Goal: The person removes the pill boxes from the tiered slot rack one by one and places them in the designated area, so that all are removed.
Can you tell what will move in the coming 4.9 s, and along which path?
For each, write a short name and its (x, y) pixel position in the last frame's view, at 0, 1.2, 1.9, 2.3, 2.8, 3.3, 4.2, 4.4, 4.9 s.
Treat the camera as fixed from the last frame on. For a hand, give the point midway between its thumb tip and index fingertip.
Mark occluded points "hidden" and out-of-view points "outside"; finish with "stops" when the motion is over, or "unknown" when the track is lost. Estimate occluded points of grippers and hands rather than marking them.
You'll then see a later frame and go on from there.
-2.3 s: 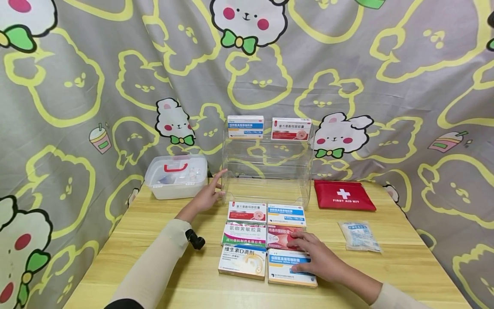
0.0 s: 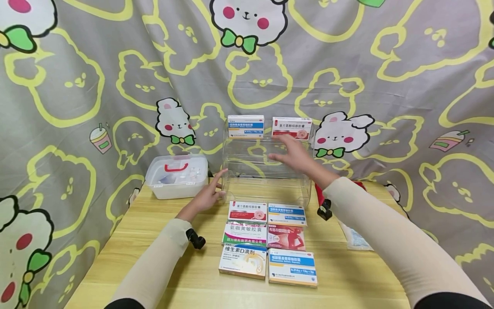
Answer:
blue and white pill box: (245, 127) (245, 127) (246, 127) (247, 127) (252, 126) (253, 124) (254, 119) (255, 119) (256, 125)
right hand: (270, 146) (263, 118) (261, 119) (262, 119) (265, 116) (268, 115) (271, 109) (271, 109) (272, 116)

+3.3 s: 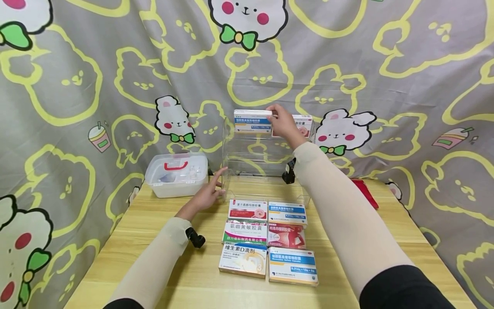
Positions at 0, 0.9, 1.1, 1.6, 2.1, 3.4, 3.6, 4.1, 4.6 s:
blue and white pill box: (253, 122) (254, 117) (255, 117) (256, 123) (260, 141) (256, 209) (252, 228) (244, 265) (243, 277)
right hand: (268, 112) (271, 107) (271, 107) (272, 114) (277, 133) (272, 202) (268, 219) (261, 254) (256, 265)

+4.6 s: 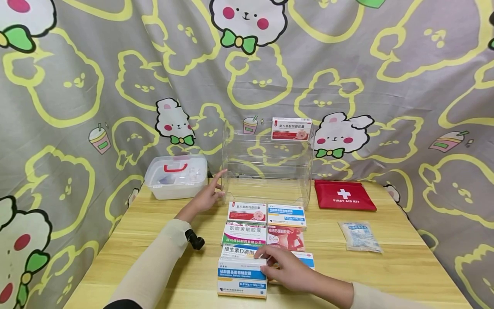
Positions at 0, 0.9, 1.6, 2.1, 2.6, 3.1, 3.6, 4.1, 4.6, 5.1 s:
blue and white pill box: (242, 278) (241, 292) stops
right hand: (256, 266) (254, 286) (249, 290) (249, 284) (251, 282) (256, 264) (265, 235) (272, 205) (279, 167) (285, 141)

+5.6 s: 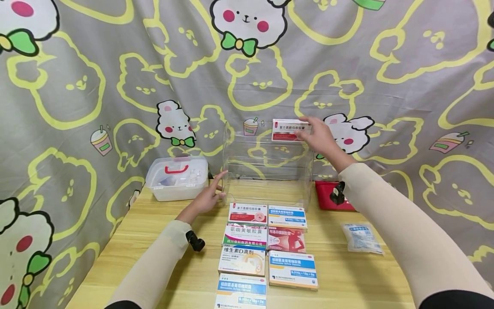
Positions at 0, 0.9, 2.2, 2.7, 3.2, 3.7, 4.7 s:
red and white pill box: (291, 130) (290, 132) (291, 126) (292, 118) (291, 121) (289, 138) (288, 180)
right hand: (299, 124) (302, 123) (303, 118) (304, 112) (305, 115) (304, 132) (302, 176)

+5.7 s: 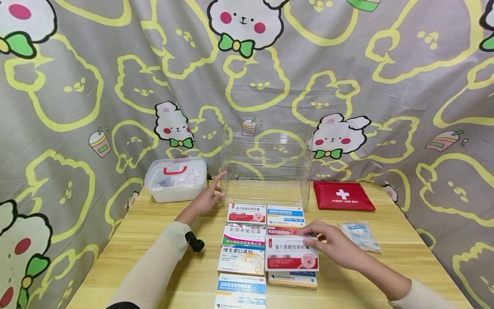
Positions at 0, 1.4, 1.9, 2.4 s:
red and white pill box: (292, 253) (294, 296) (293, 301) (293, 301)
right hand: (302, 240) (300, 291) (295, 293) (293, 290)

